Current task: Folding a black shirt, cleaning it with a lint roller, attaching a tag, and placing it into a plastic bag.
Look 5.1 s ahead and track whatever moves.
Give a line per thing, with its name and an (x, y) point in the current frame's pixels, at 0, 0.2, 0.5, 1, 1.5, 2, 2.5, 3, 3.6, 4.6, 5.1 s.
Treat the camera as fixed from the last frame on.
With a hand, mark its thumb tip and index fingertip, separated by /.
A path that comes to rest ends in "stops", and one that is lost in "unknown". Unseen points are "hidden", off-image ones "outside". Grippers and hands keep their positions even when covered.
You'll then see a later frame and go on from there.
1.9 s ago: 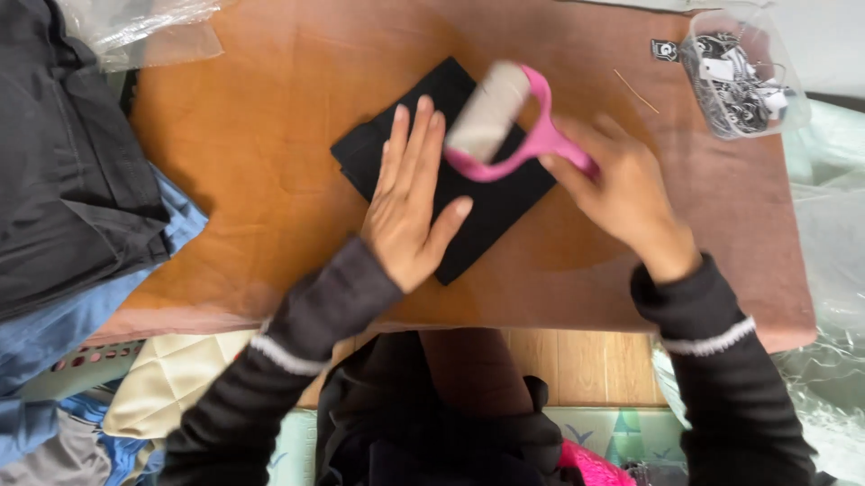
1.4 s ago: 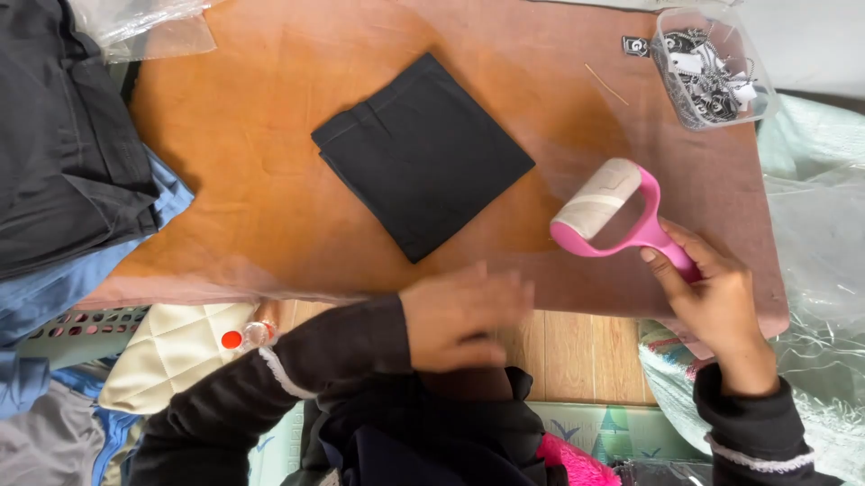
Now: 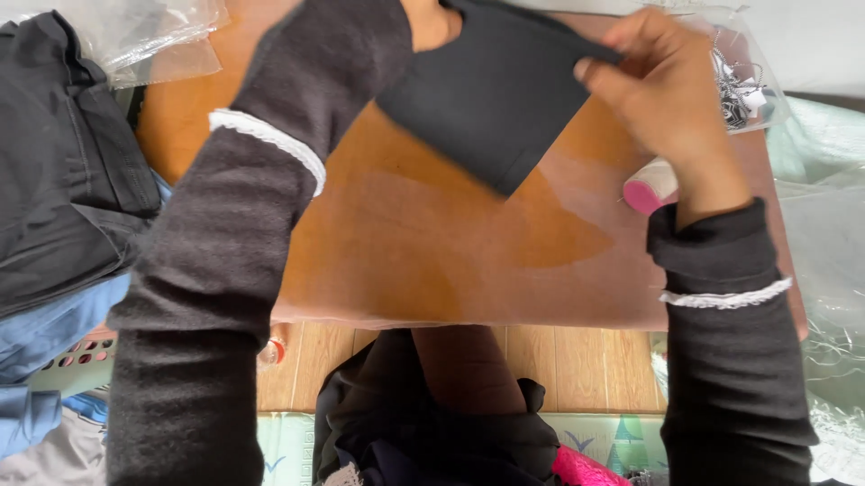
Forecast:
folded black shirt: (493, 88) (494, 45) (433, 157) (433, 157) (433, 157) (433, 157) (433, 157) (440, 149) (431, 178) (430, 194) (430, 194)
pink lint roller: (654, 189) (654, 189) (654, 189) (566, 185) (321, 102) (463, 102) (650, 136) (679, 199) stops
right hand: (589, 75)/(603, 57) (577, 122)/(570, 99) (613, 234)/(624, 204) (599, 234)/(609, 197) (370, 122)/(362, 88) (494, 126)/(494, 97) (676, 178)/(691, 150) (542, 170)/(537, 146) (524, 256)/(522, 239) (596, 136)/(599, 153) (499, 193)/(508, 191)

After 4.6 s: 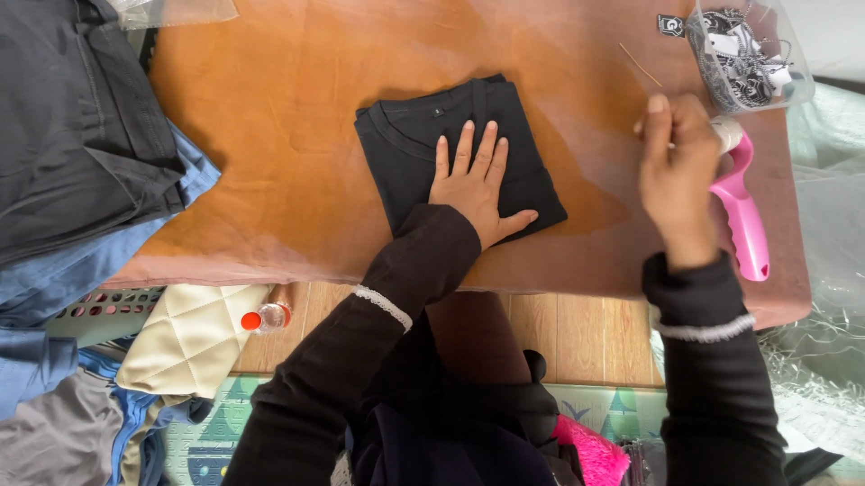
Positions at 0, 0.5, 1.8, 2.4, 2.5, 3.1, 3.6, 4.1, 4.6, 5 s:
folded black shirt: (453, 162) (453, 162) (453, 162) (453, 162) (453, 162) (464, 198) (471, 191) (464, 191) (452, 201) (450, 195)
black hang tag with string: hidden hidden hidden hidden hidden hidden (760, 48) (578, 84) (456, 168) (451, 160)
left hand: (532, 215)/(498, 141) (531, 214)/(499, 141) (532, 227)/(484, 126) (389, 258)/(351, 180) (374, 240)/(331, 166) (444, 126)/(437, 98) (425, 113)/(422, 107) (414, 114)/(414, 114) (418, 125)/(414, 120) (430, 124)/(423, 116)
right hand: (631, 113)/(632, 132) (522, 170)/(531, 169) (505, 128)/(497, 103) (445, 169)/(440, 118) (479, 152)/(474, 109) (783, 78)/(787, 60) (764, 52)/(761, 41) (600, 75)/(593, 52) (437, 121)/(433, 113) (441, 118)/(439, 114)

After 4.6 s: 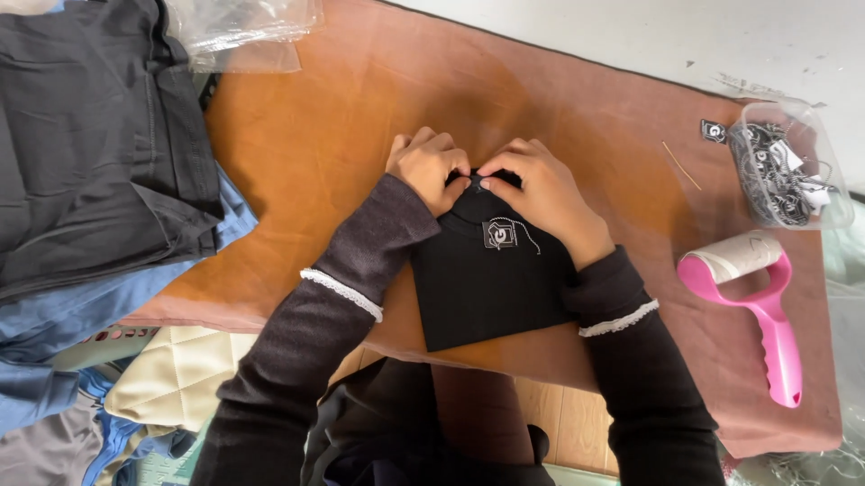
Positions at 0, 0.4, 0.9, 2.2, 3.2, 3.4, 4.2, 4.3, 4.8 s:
folded black shirt: (489, 263) (489, 259) (492, 261) (490, 260) (498, 258) (498, 259) (497, 261) (497, 261) (505, 252)
black hang tag with string: (500, 234) (498, 228) (503, 231) (501, 231) (517, 210) stops
thin threading needle: (681, 166) (681, 166) (681, 166) (681, 166) (681, 166) (681, 166) (681, 166) (681, 166) (647, 153)
left hand: (464, 178)/(460, 174) (478, 181)/(472, 174) (476, 173)/(479, 159) (482, 182)/(483, 160) stops
right hand: (487, 183)/(484, 174) (493, 183)/(492, 179) (494, 189)/(496, 178) (493, 184)/(498, 176) (511, 195)/(510, 185) (510, 191)/(509, 182) (502, 188)/(501, 182) (501, 188)/(500, 183) (655, 161)/(663, 140)

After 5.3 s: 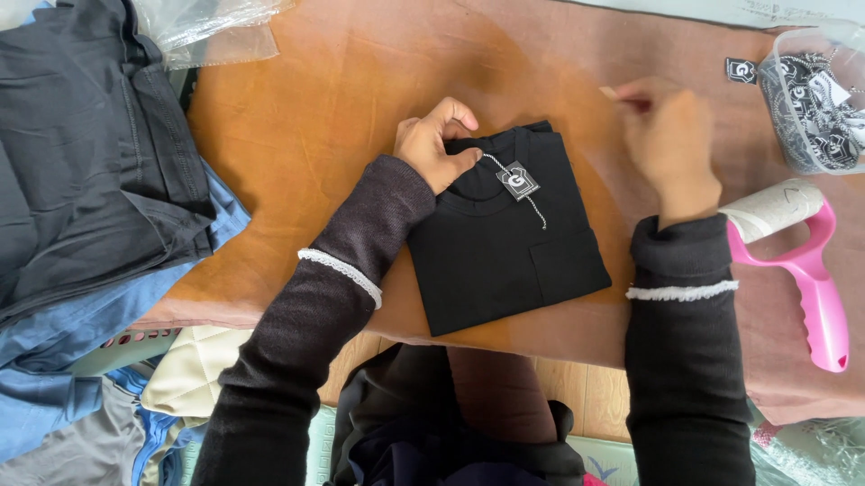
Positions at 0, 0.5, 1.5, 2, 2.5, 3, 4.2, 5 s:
folded black shirt: (504, 231) (500, 239) (496, 243) (492, 244) (491, 245) (498, 233) (489, 242) (489, 242)
black hang tag with string: (516, 181) (514, 184) (507, 182) (501, 182) (500, 182) (495, 173) (484, 168) (485, 183)
thin threading needle: (608, 92) (494, 156) (486, 160) (481, 163) (480, 163) hidden (591, 122) (591, 122)
left hand: (471, 158)/(468, 133) (469, 159)/(467, 133) (462, 164)/(460, 129) (458, 167)/(456, 158) (460, 162)/(457, 160) (440, 147)/(439, 152) (454, 131)/(455, 129) (464, 149)/(465, 143)
right hand: (624, 112)/(618, 102) (508, 157)/(509, 157) (495, 160)/(497, 158) (491, 163)/(493, 160) (488, 163)/(491, 160) (566, 152)/(555, 135) (495, 200)/(491, 160) (482, 203)/(474, 190)

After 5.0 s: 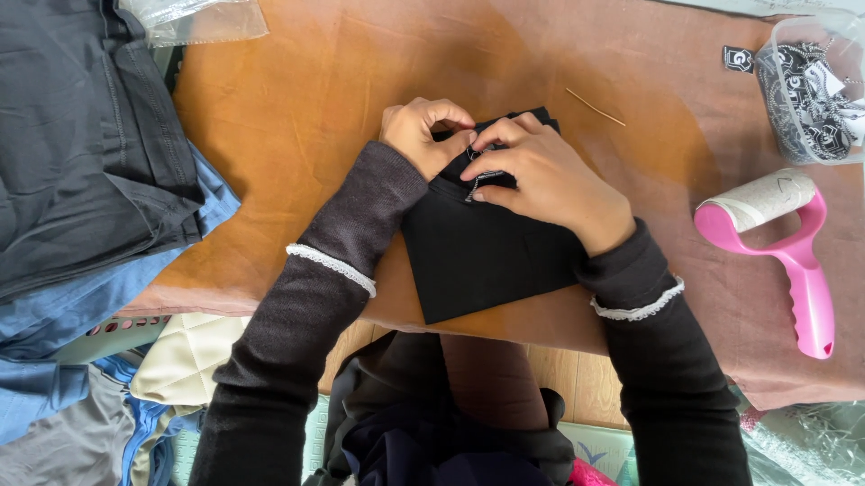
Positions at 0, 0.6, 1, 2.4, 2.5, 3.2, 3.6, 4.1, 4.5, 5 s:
black hang tag with string: (487, 173) (492, 148) (497, 168) (489, 167) (488, 167) (489, 172) (488, 170) (487, 168) (486, 165) (494, 164)
right hand: (483, 194)/(476, 180) (504, 157)/(492, 154) (508, 181)/(497, 175) (480, 146)/(478, 132) (480, 146)/(474, 130) (486, 141)/(488, 128) (484, 142)/(488, 130) (482, 146)/(481, 129) (482, 143)/(481, 136) (483, 141)/(481, 120)

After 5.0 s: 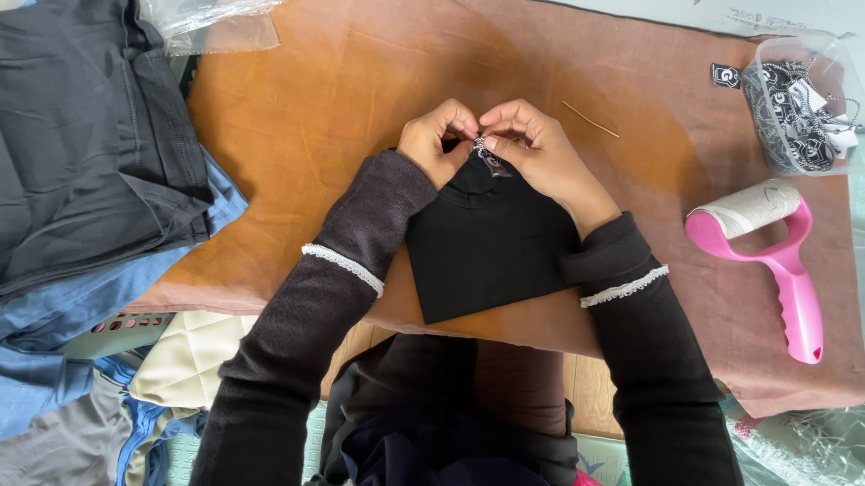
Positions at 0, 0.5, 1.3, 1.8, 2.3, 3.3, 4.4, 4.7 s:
black hang tag with string: (495, 163) (501, 159) (487, 169) (483, 157) (491, 164) (482, 149) (489, 173) (491, 166)
left hand: (474, 146)/(475, 135) (484, 142)/(483, 138) (470, 142)/(466, 130) (474, 143)/(465, 124) (477, 150)/(473, 117) (464, 139)/(466, 136) (475, 159)/(474, 150) (475, 158)/(475, 149)
right hand: (485, 141)/(483, 122) (486, 139)/(488, 123) (488, 159)/(481, 153) (481, 151)/(482, 128) (482, 148)/(480, 138) (480, 144)/(477, 133) (481, 158)/(485, 146) (486, 157)/(491, 144)

